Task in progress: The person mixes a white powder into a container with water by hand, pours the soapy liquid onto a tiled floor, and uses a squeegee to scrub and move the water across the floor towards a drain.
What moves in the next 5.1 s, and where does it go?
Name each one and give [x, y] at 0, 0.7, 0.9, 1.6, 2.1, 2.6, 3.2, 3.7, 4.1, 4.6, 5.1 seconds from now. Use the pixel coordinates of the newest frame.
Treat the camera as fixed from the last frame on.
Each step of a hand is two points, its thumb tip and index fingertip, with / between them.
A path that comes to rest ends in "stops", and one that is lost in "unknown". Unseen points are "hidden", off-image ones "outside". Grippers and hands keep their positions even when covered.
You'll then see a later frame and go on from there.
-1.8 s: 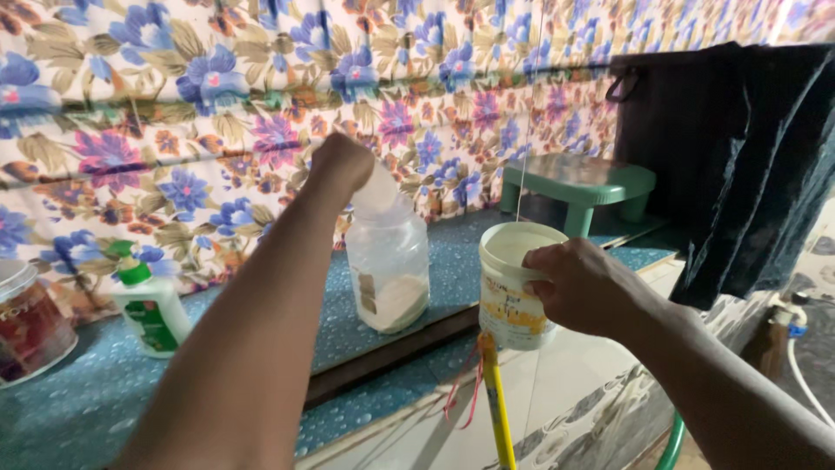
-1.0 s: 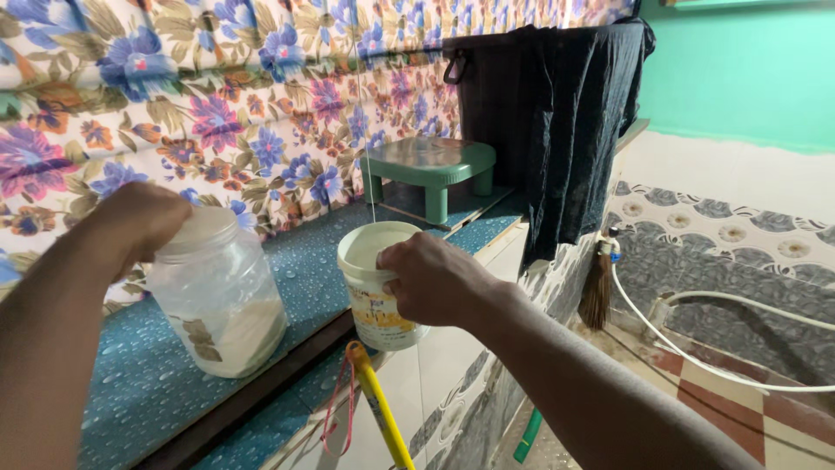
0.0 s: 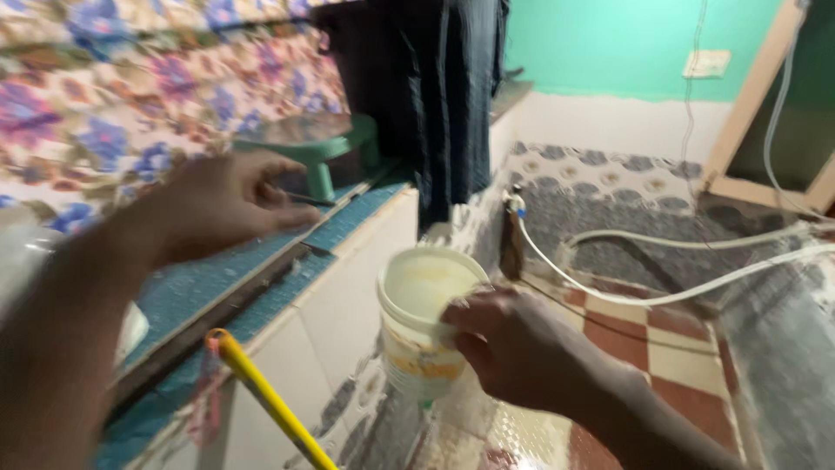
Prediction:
white plastic tub with yellow label: [428, 324] outside outside [722, 403] [627, 345] [637, 320] [611, 316] [573, 306] [597, 303] [642, 307] [665, 308]
left hand: [312, 226]/[286, 183] outside outside [703, 423]/[689, 398] [622, 368]/[613, 351] [628, 341]/[620, 325] [603, 334]/[597, 318] [563, 321]/[559, 311] [587, 318]/[582, 306] [632, 323]/[626, 310] [650, 318]/[644, 310]
right hand: [457, 344]/[451, 344] outside outside [659, 403]/[651, 410] [683, 177]/[677, 180] [651, 231]/[652, 246] [596, 316]/[597, 321] [598, 166]/[586, 160] [591, 308]/[585, 311] [624, 317]/[627, 324] [678, 284]/[672, 278]

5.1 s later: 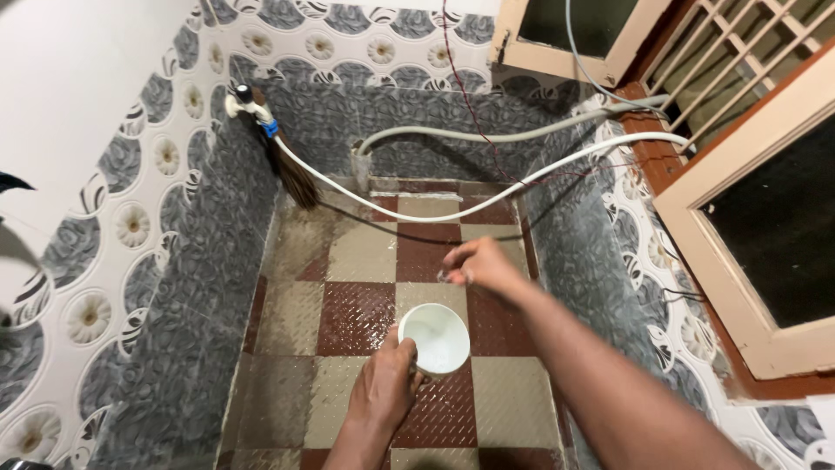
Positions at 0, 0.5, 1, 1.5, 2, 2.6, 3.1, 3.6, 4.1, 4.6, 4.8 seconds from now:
white plastic tub with yellow label: [433, 341] [452, 352] [417, 324] [426, 331] [366, 384] outside outside outside outside outside outside
left hand: [413, 369]/[404, 357] [417, 382]/[423, 364] [399, 354]/[395, 339] [395, 351]/[395, 333] [350, 430]/[338, 402] outside outside outside outside outside outside
right hand: [452, 278]/[445, 264] [426, 368]/[423, 360] [490, 225]/[485, 220] [429, 326]/[416, 318] [361, 334]/[364, 341] [253, 346]/[249, 360] outside outside outside outside outside

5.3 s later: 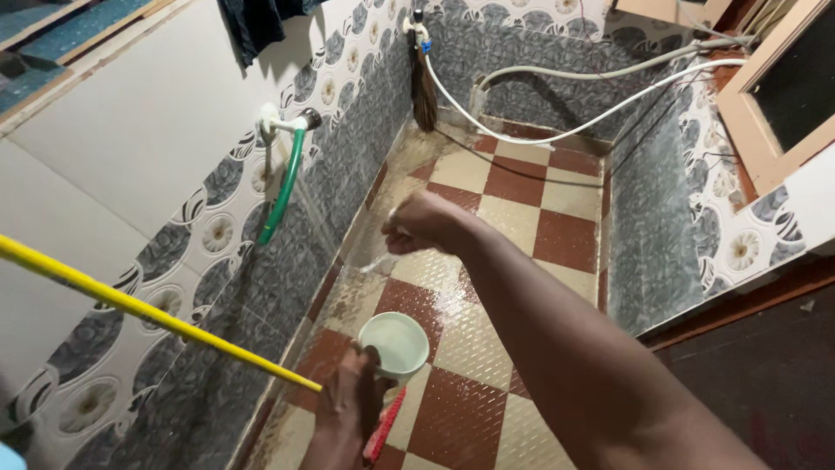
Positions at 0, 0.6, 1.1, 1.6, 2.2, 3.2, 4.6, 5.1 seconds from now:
white plastic tub with yellow label: [393, 346] [415, 357] [422, 424] [340, 463] outside outside outside outside
left hand: [377, 365]/[374, 369] [396, 389]/[390, 371] [398, 457]/[389, 436] outside outside outside outside outside
right hand: [398, 210]/[389, 220] [503, 281]/[494, 281] [402, 424]/[405, 416] [411, 390]/[429, 415] outside outside outside outside

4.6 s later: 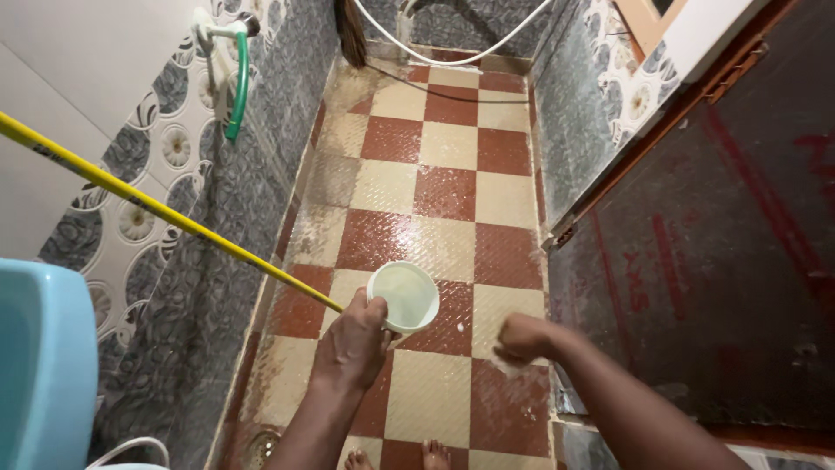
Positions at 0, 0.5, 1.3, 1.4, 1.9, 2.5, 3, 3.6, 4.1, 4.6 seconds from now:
white plastic tub with yellow label: [403, 298] [352, 253] outside outside outside [264, 119] [299, 86] [349, 107] [412, 106] [407, 42]
left hand: [388, 328]/[383, 314] [347, 281]/[324, 265] outside outside outside [266, 151]/[253, 139] [292, 120]/[276, 99] [339, 97]/[338, 121] [394, 93]/[401, 133] [390, 31]/[389, 69]
right hand: [503, 351]/[511, 360] [428, 223]/[390, 224] outside outside [1, 89]/[14, 89] outside/[363, 9] [341, 22]/[332, 25] [339, 136]/[339, 142] [498, 29]/[499, 36] [430, 3]/[416, 7]

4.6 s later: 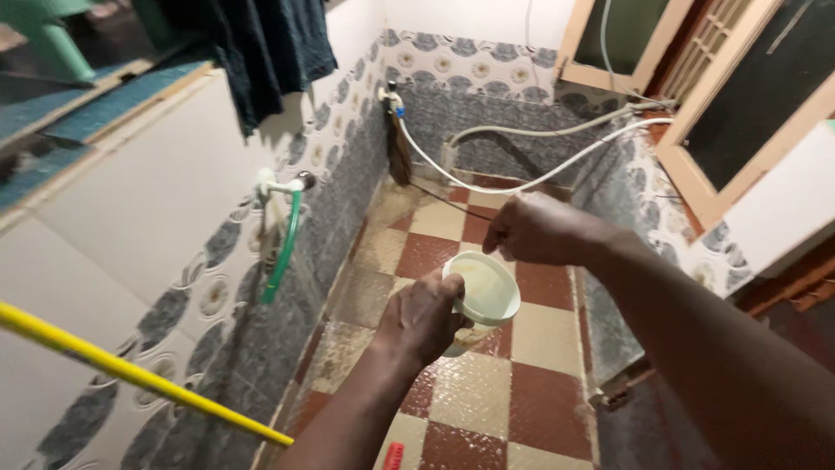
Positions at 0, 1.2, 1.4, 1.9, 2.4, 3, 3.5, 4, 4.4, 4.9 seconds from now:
white plastic tub with yellow label: [478, 296] outside outside hidden hidden hidden hidden hidden hidden hidden
yellow-handled squeegee with red head: [150, 381] [150, 381] [125, 339] [210, 330] [386, 373] [458, 448] outside [475, 418] [498, 396] [485, 401]
left hand: [458, 278]/[452, 300] outside outside unknown
right hand: [501, 244]/[485, 244] outside outside [11, 248]/[59, 256] [470, 205]/[438, 204] outside/[544, 467] outside outside/[504, 467] [559, 463]/[620, 429] outside

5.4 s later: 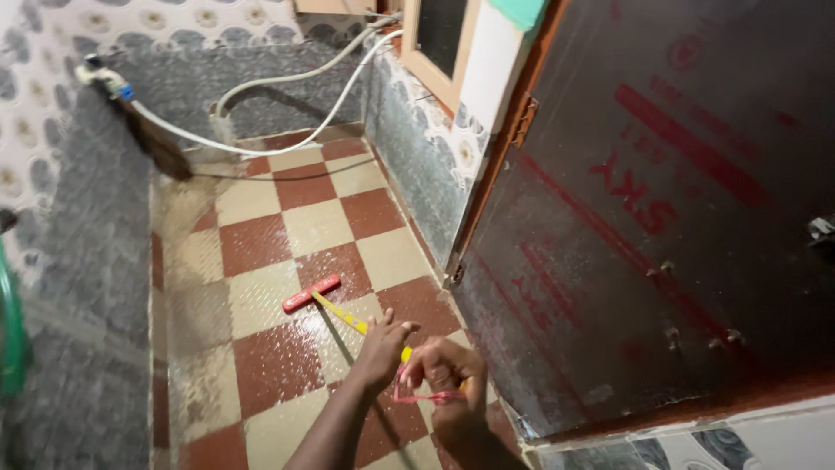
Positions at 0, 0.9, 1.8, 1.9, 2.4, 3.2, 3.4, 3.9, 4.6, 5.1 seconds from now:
yellow-handled squeegee with red head: [359, 325] [344, 298] [308, 253] [310, 240] [316, 269] [310, 254] [323, 269] [315, 256] [305, 253] [297, 251]
left hand: [403, 329]/[417, 327] [405, 295]/[387, 326] [338, 286]/[339, 293] [334, 291]/[334, 293] [352, 310]/[340, 298] [357, 272]/[355, 268] [372, 280]/[360, 279] [367, 263]/[355, 260] [350, 262]/[332, 255] [342, 267]/[317, 262]
right hand: [427, 350]/[420, 380] [390, 349]/[406, 358] [336, 251]/[339, 280] [322, 219]/[322, 232] [331, 307]/[322, 277] [327, 268]/[325, 280] [345, 285]/[359, 307] [332, 264]/[348, 278] [313, 269]/[330, 278] [310, 284]/[332, 295]

